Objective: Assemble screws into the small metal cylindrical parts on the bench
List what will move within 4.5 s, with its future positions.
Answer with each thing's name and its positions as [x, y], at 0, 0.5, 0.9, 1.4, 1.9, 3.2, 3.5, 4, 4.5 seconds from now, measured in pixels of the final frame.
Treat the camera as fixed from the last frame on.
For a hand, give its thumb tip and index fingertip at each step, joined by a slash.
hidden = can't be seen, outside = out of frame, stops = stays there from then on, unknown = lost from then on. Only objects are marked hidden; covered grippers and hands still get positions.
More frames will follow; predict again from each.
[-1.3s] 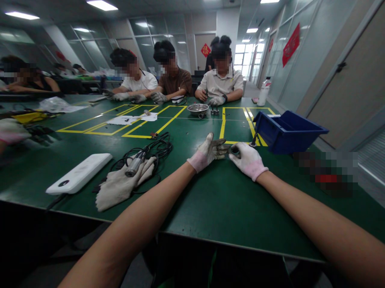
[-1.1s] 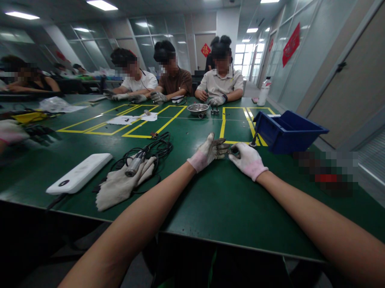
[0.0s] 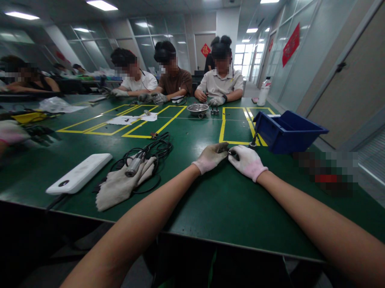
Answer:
left hand: [229, 153]/[230, 143] [227, 159]/[232, 147] [235, 166]/[237, 150] [231, 157]/[232, 153] [208, 144]/[207, 147] [191, 136]/[193, 134] [184, 131]/[185, 132] [168, 119]/[162, 117] [183, 119]/[181, 119]
right hand: [230, 156]/[230, 153] [247, 140]/[247, 133] [247, 144]/[249, 130] [244, 149]/[245, 144] [240, 152]/[238, 146] [240, 154]/[237, 147] [238, 154]/[235, 148] [236, 156]/[231, 149] [229, 154]/[224, 150]

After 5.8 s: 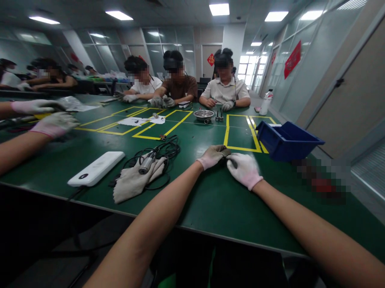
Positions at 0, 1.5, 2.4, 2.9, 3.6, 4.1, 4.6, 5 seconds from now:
metal cylindrical part with shaft: hidden [135, 136] [143, 144] [172, 145] [227, 147] [228, 155] stops
left hand: [230, 150]/[230, 154] [232, 161]/[229, 142] [150, 150]/[146, 146] unknown
right hand: [230, 161]/[227, 158] [231, 160]/[229, 161] [233, 155]/[233, 150] [243, 148]/[249, 134] [232, 155]/[231, 155] [236, 150]/[235, 150] [233, 154]/[232, 152] [234, 153]/[233, 152]

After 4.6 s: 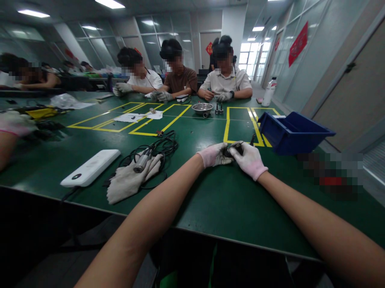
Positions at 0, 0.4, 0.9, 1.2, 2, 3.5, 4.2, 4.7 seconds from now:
metal cylindrical part with shaft: [229, 150] [229, 151] [226, 152] [229, 150] [243, 150] [249, 143] stops
left hand: [228, 145]/[233, 148] [227, 143]/[232, 146] [227, 142]/[231, 147] [227, 141]/[232, 146] [226, 144]/[226, 144] [232, 155]/[233, 147] [230, 152]/[231, 148] [236, 155]/[235, 150]
right hand: [233, 149]/[232, 147] [234, 149]/[233, 147] [231, 152]/[229, 150] [236, 148]/[233, 146] [248, 140]/[246, 146] [245, 142]/[248, 142] [232, 153]/[231, 147] [234, 149]/[234, 151]

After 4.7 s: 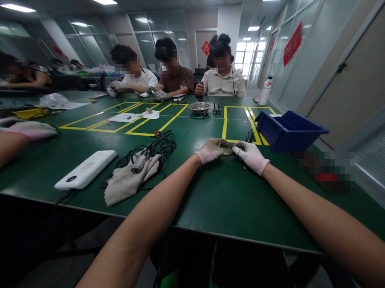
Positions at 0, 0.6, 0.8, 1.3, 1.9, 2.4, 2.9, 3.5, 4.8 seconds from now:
left hand: [234, 153]/[233, 149] [228, 145]/[225, 145] [218, 145]/[217, 143] [223, 151]/[225, 147] [219, 141]/[220, 138] [217, 162]/[217, 144] [210, 142]/[210, 136] [223, 154]/[227, 147] [234, 160]/[231, 147]
right hand: [233, 148]/[232, 149] [234, 145]/[232, 148] [232, 150]/[233, 150] [234, 152]/[236, 151] [235, 153]/[236, 150] [233, 156]/[229, 154] [233, 155]/[232, 152] [232, 156]/[228, 148] [245, 146]/[252, 144]

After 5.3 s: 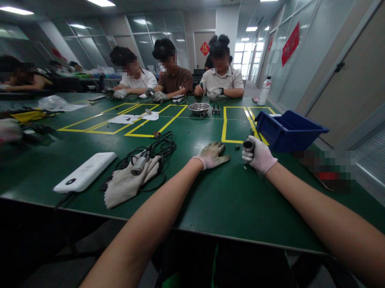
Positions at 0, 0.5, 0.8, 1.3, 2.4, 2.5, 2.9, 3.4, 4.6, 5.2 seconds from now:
small dark metal ring: [237, 147] [237, 147] [237, 147] hidden hidden hidden hidden hidden [216, 148] [214, 146]
left hand: [230, 158]/[226, 146] [228, 156]/[224, 145] [228, 156]/[224, 145] [228, 156]/[225, 141] [222, 155]/[217, 140] [223, 155]/[218, 140] [227, 153]/[230, 143] [224, 147]/[225, 147] [211, 144]/[209, 139] [213, 147]/[213, 146]
right hand: [248, 137]/[249, 145] [258, 136]/[255, 140] [250, 140]/[252, 145] [236, 150]/[236, 143] [233, 152]/[230, 149] [232, 153]/[230, 150] [232, 154]/[231, 150] [233, 154]/[232, 149] [219, 159]/[216, 152] [223, 153]/[223, 147]

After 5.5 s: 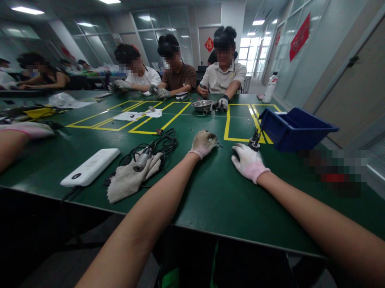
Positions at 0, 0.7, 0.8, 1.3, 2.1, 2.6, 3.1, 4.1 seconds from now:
left hand: [216, 139]/[216, 138] [229, 138]/[221, 129] [230, 134]/[222, 126] [231, 121]/[223, 116] [225, 123]/[218, 119] [221, 155]/[221, 146] [229, 149]/[223, 135] [229, 157]/[229, 142]
right hand: [233, 155]/[232, 148] [234, 163]/[232, 153] [234, 163]/[232, 153] [231, 162]/[226, 152] [230, 158]/[228, 148] [253, 160]/[255, 158] [246, 153]/[249, 144] [231, 157]/[229, 157]

